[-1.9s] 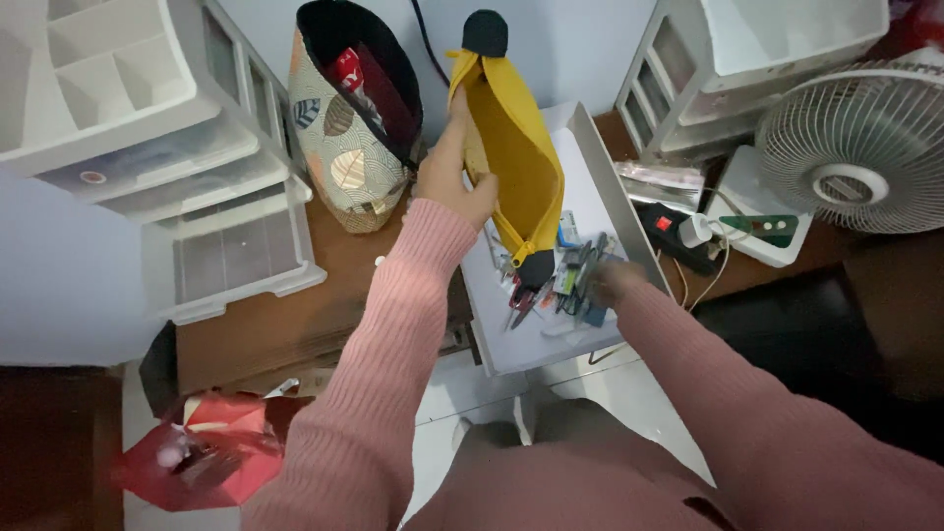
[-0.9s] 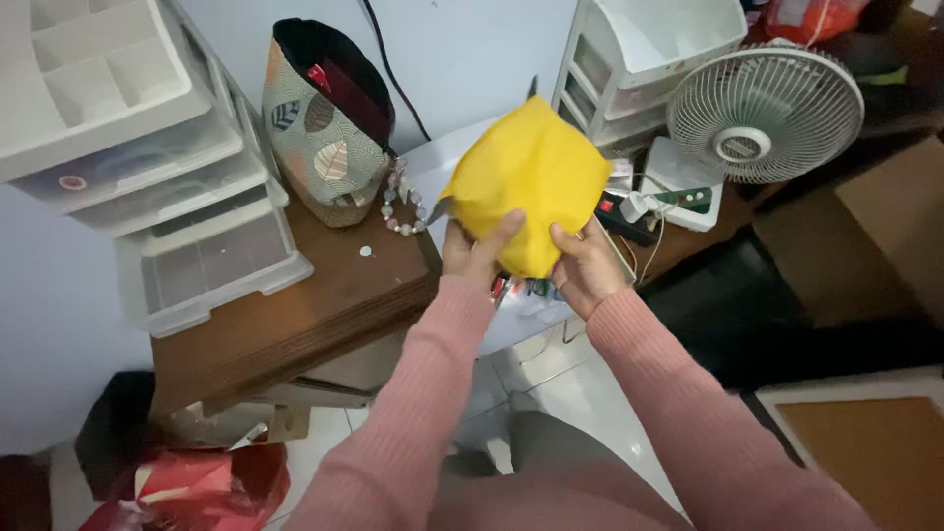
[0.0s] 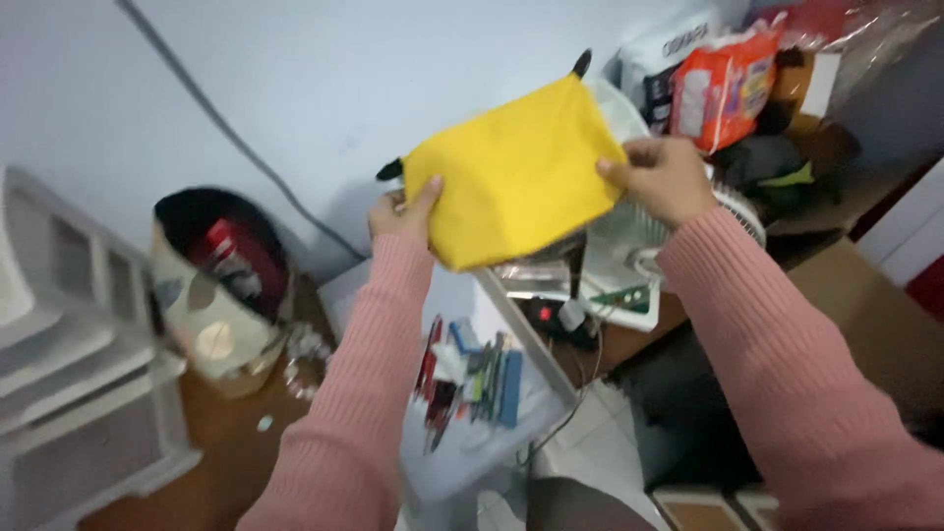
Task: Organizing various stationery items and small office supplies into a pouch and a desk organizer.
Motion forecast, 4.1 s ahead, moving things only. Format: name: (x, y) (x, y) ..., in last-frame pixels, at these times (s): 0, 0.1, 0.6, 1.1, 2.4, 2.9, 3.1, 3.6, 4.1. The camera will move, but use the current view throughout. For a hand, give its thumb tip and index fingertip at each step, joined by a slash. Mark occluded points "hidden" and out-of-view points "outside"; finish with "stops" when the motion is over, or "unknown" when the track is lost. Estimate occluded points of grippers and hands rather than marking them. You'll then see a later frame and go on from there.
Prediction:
yellow zip pouch: (513, 173) (542, 132) (563, 116) (554, 111) stops
leaf-patterned pouch with bead charm: (221, 291) (221, 291) (221, 291) (221, 291) (215, 365) (231, 365) (204, 364) (239, 353) (248, 326)
dark red booklet: (261, 265) (261, 265) (261, 265) (261, 265) (261, 265) (284, 304) (252, 299) (455, 284) (458, 289)
left hand: (437, 182)/(413, 190) (462, 166)/(435, 158) (517, 146)/(495, 123) (461, 120)/(447, 104) (125, 391)/(130, 407) (167, 392)/(165, 346) (239, 412)/(147, 332) (258, 390)/(165, 314) (270, 369)/(174, 290)
right hand: (603, 167)/(609, 167) (628, 128)/(647, 124) (627, 120)/(640, 128) (586, 10)/(589, 18) (274, 322)/(292, 325) (292, 373)/(312, 342) (235, 337)/(252, 327) (493, 311)/(482, 303) (476, 304)/(474, 298)

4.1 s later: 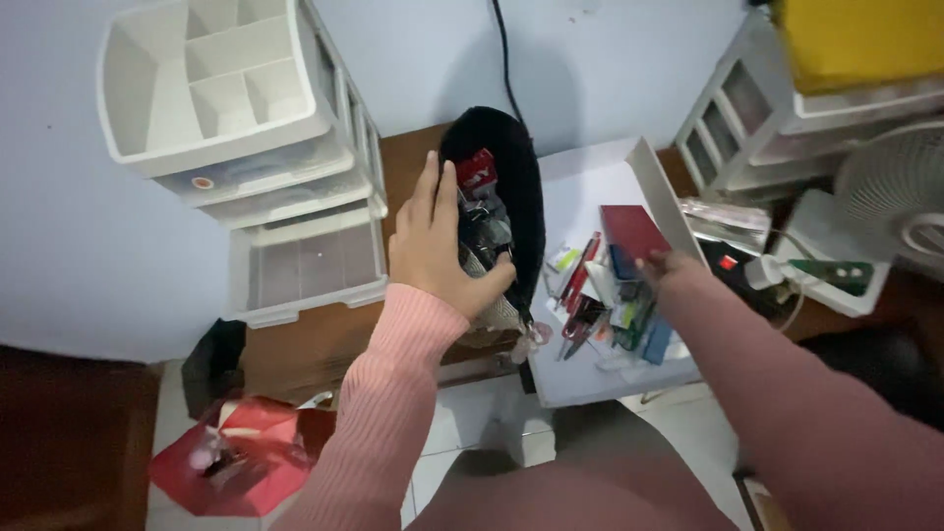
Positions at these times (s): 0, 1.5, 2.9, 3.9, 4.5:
leaf-patterned pouch with bead charm: (491, 214) (460, 235) (457, 242) (461, 237) (483, 233)
dark red booklet: (634, 236) (607, 205) stops
bunch of black binder clips: (481, 229) hidden hidden (465, 214) (542, 158)
left hand: (502, 263)/(444, 159) (446, 304)/(386, 198) (452, 296)/(380, 206) (461, 270)/(408, 209) (475, 285)/(450, 177)
right hand: (654, 257)/(651, 249) (472, 288)/(454, 242) (493, 286)/(435, 219) (485, 254)/(455, 178) (508, 215)/(545, 118)

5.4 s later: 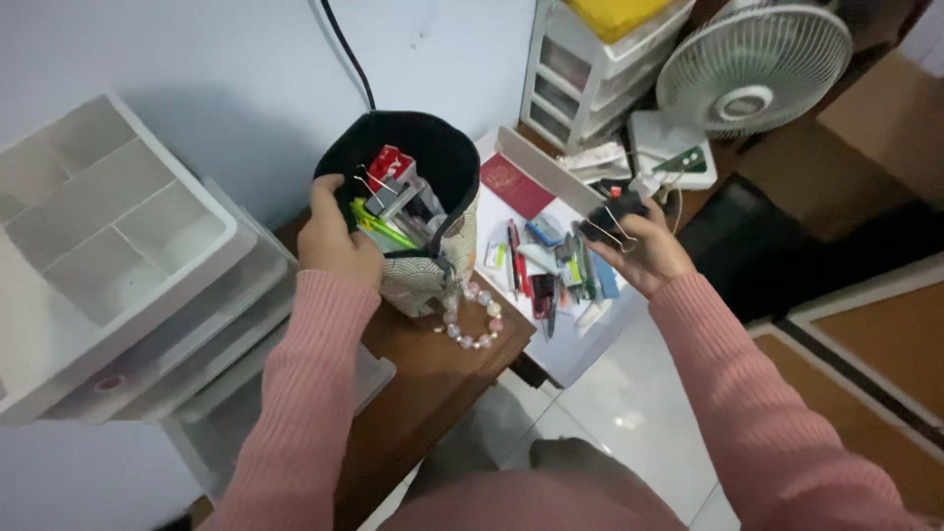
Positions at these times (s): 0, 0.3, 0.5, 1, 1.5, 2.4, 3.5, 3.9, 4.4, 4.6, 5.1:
leaf-patterned pouch with bead charm: (404, 207) (414, 201) (415, 193) (397, 174) (390, 165) (418, 200) (399, 218) (407, 213) stops
bunch of black binder clips: (612, 218) (587, 263) (548, 265) (493, 238) hidden hidden hidden hidden (487, 216) stops
white sticky note pack: hidden hidden hidden hidden hidden hidden (386, 206) (521, 152) (577, 323) (566, 342) (555, 334)
left hand: (352, 239)/(331, 184) (362, 223)/(348, 164) (358, 219)/(346, 159) (341, 208)/(319, 149) (340, 204)/(317, 142) (386, 245)/(349, 165) (384, 253)/(329, 172) (391, 252)/(333, 172) stops
right hand: (620, 224)/(627, 190) (573, 282)/(595, 251) (542, 283)/(559, 234) (464, 217)/(492, 186) (465, 219)/(479, 189) (413, 244)/(423, 226) (403, 213)/(414, 198) (541, 171)/(540, 160) (594, 329)/(600, 314) (591, 341)/(590, 319) (538, 167)/(543, 151)

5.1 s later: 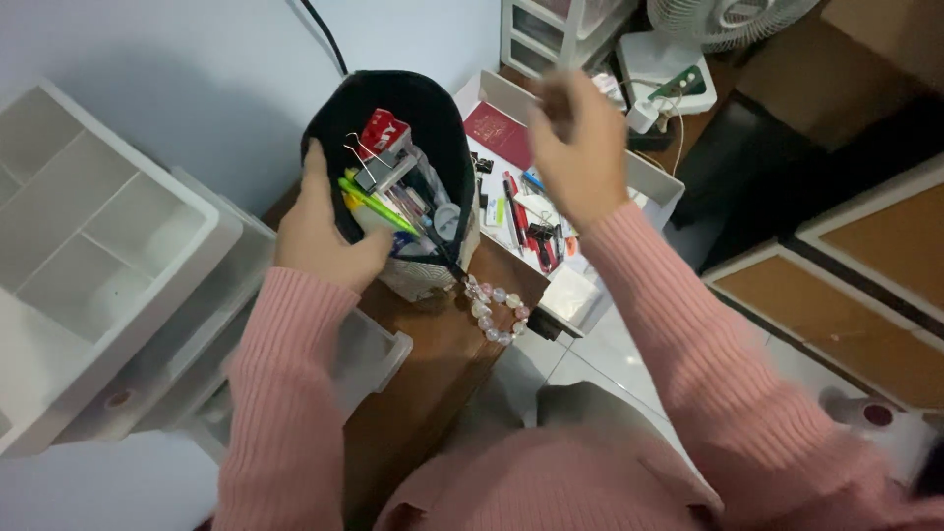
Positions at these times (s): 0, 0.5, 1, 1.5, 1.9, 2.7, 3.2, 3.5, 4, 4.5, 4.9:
glue bottle with yellow cap: hidden hidden (375, 186) (440, 124) (512, 141) (629, 218) (618, 228) (607, 238) stops
bunch of colorful pens: (379, 207) (379, 207) (379, 207) (379, 207) (379, 207) (379, 207) (379, 207) (379, 207) (379, 207) (373, 198) (373, 187)
left hand: (382, 228)/(303, 141) (380, 241)/(300, 148) (374, 221)/(301, 136) (374, 223)/(290, 136) (362, 221)/(291, 137) (366, 225)/(295, 141) (370, 223)/(298, 135) (365, 227)/(300, 140) stops
right hand: (533, 109)/(536, 90) (402, 215)/(406, 208) (407, 204)/(421, 192) (497, 131)/(495, 146) (535, 187)/(506, 146) (608, 235)/(632, 222) (528, 105)/(541, 88) (386, 209)/(394, 185) (404, 210)/(416, 201) (401, 186)/(412, 185) (405, 204)/(410, 199)

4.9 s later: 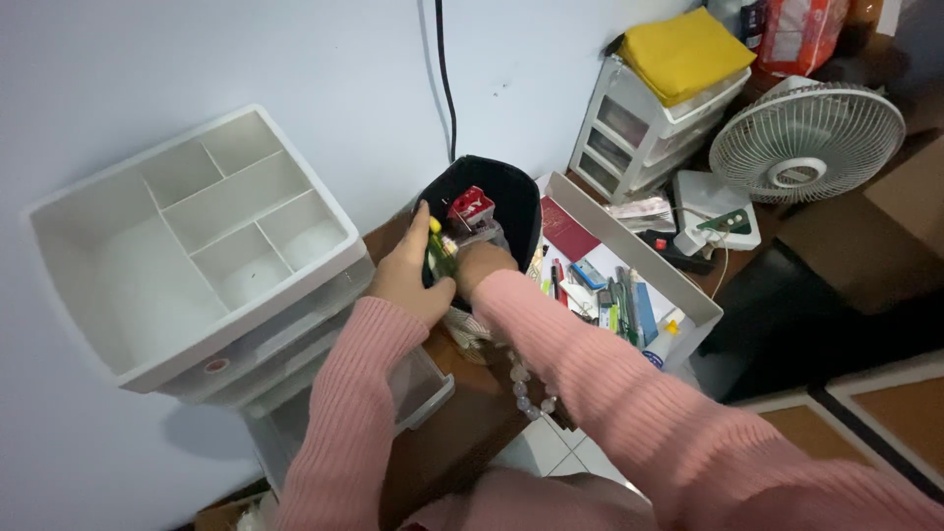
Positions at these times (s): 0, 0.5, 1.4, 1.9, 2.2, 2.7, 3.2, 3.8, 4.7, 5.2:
leaf-patterned pouch with bead charm: (479, 236) (472, 245) (463, 248) (458, 247) (462, 250) (469, 245) (474, 244) stops
bunch of colorful pens: (443, 251) (445, 237) (482, 220) (514, 211) (554, 213) (606, 217) (657, 298) (562, 335) (587, 308) (595, 317)
left hand: (447, 286)/(409, 201) (450, 268)/(397, 195) (455, 266)/(397, 188) (451, 264)/(394, 191) (451, 266)/(396, 194) (448, 264)/(399, 197) (452, 266)/(404, 203) stops
right hand: (468, 271)/(472, 268) (462, 276)/(471, 273) (469, 249)/(473, 261) (490, 236)/(491, 239) (523, 197)/(511, 204) (584, 192)/(562, 198) (630, 295)/(631, 301) (563, 357)/(579, 352) (591, 327)/(606, 321) (600, 250)/(598, 248)

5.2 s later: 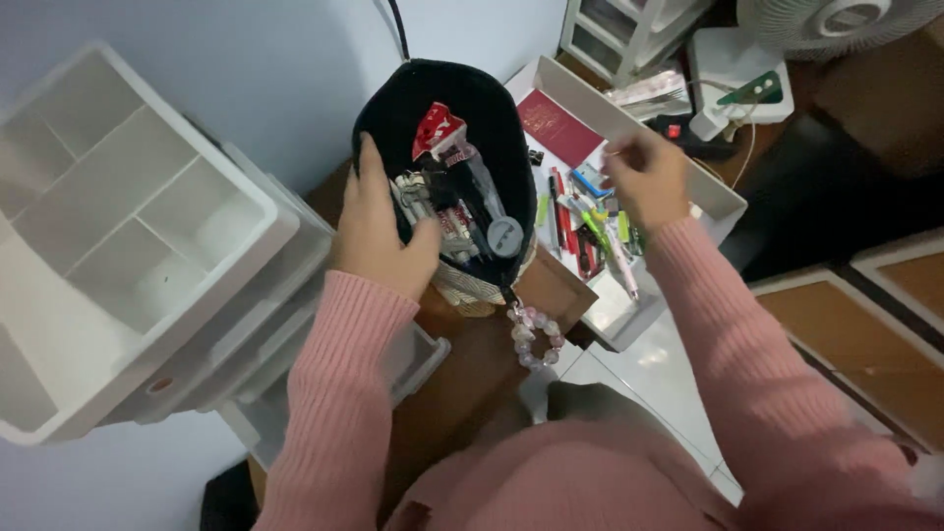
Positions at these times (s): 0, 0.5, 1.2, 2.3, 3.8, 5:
leaf-patterned pouch with bead charm: (447, 177) (447, 169) (446, 183) (462, 204) (450, 182) (456, 176)
scissors in red and clear packaging: (456, 162) (456, 162) (456, 162) (458, 141) (707, 68) (618, 177)
left hand: (421, 223)/(355, 138) (427, 215)/(356, 122) (420, 223)/(353, 131) (427, 226)/(383, 134) (426, 209)/(370, 128) (425, 214)/(358, 128)
right hand: (609, 157)/(607, 155) (573, 282)/(582, 265) (441, 104)/(450, 94) (439, 179)/(476, 165) (727, 46)/(729, 27) (649, 181)/(627, 192)

